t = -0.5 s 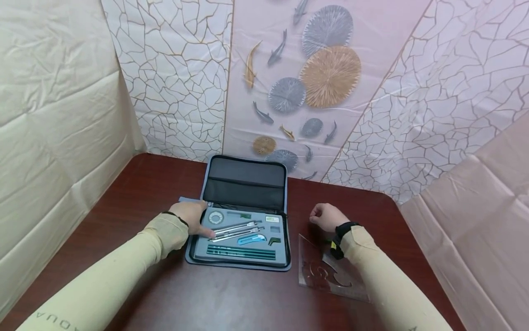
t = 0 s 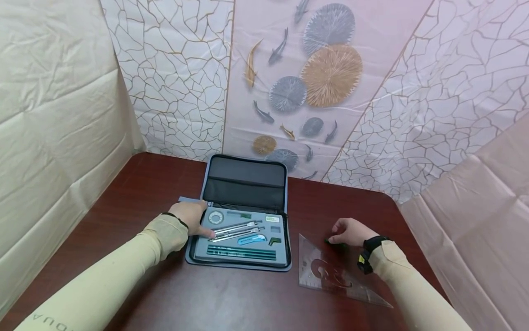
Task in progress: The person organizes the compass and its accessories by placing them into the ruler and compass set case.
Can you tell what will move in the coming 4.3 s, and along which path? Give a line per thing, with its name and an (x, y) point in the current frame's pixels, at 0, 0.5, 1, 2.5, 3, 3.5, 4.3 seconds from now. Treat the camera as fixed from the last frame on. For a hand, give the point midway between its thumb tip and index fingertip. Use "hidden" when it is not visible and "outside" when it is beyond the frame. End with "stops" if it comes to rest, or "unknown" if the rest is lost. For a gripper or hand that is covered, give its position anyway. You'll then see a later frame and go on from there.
slim green lead tube: (329, 241) (326, 232) (306, 210) (231, 214) stops
right hand: (336, 236) (334, 234) (312, 214) (241, 211) (241, 212) (239, 214) (255, 214)

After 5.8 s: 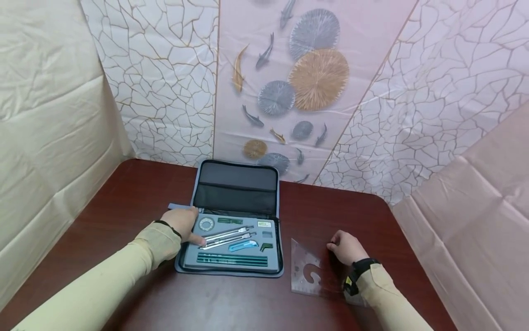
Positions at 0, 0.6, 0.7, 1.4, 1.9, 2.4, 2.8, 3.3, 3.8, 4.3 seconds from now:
right hand: (335, 245) (303, 228) (290, 231) (271, 232) (270, 234) (274, 242) (271, 240) (272, 234) stops

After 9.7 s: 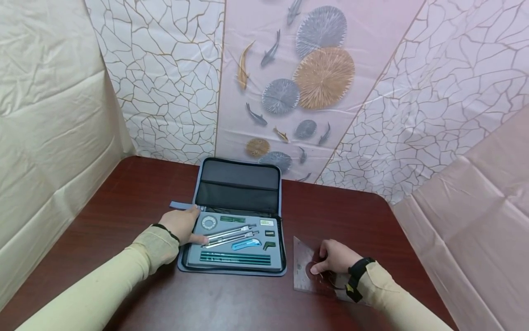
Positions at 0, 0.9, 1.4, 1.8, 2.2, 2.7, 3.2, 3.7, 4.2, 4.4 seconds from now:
blue-grey zippered compass set case: (235, 217) (235, 217) (235, 217) (235, 220) (238, 235) stops
clear plastic triangle ruler: (319, 272) (318, 273) (325, 272) (326, 248) (319, 209) (300, 165) (288, 149) (279, 160) (266, 166) (253, 177)
left hand: (210, 224) (210, 224) (213, 225) (213, 228) (212, 240) (205, 224) (205, 224) (205, 224) (206, 220) (206, 219)
right hand: (321, 263) (321, 263) (325, 255) (331, 232) (334, 192) (323, 153) (311, 141) (301, 147) (283, 150) (268, 157)

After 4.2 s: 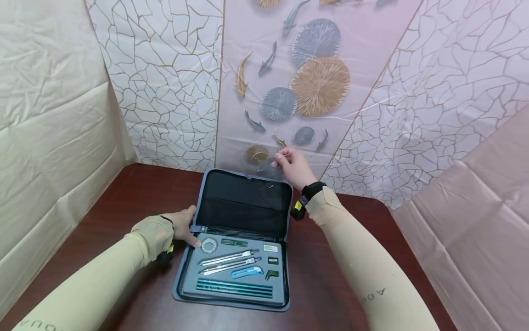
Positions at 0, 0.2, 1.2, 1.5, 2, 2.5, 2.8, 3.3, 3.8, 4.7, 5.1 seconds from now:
clear plastic triangle ruler: (264, 173) (251, 184) (235, 203) (237, 192) (235, 200) (234, 206) stops
left hand: (206, 226) (206, 225) (206, 224) (206, 225) (206, 226) (206, 228) (205, 230) (206, 230) (205, 232) (203, 215) (206, 212)
right hand: (281, 156) (267, 163) (258, 199) (263, 193) (261, 201) (258, 207) (258, 210) (285, 207) (292, 233) (290, 223) (291, 226)

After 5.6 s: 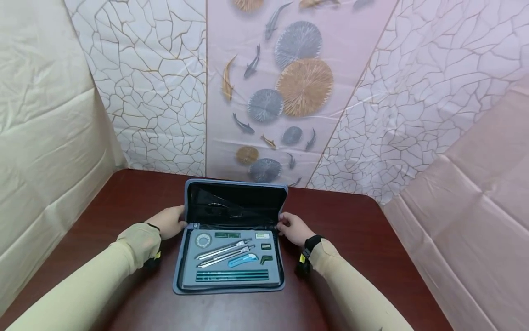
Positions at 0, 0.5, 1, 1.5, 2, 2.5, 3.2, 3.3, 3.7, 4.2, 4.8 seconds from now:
blue-grey zippered compass set case: (232, 234) (232, 251) (232, 257) (232, 258) (234, 253) (233, 250) (233, 247) (233, 250) (232, 253) stops
left hand: (197, 216) (192, 218) (201, 234) (201, 234) (195, 227) stops

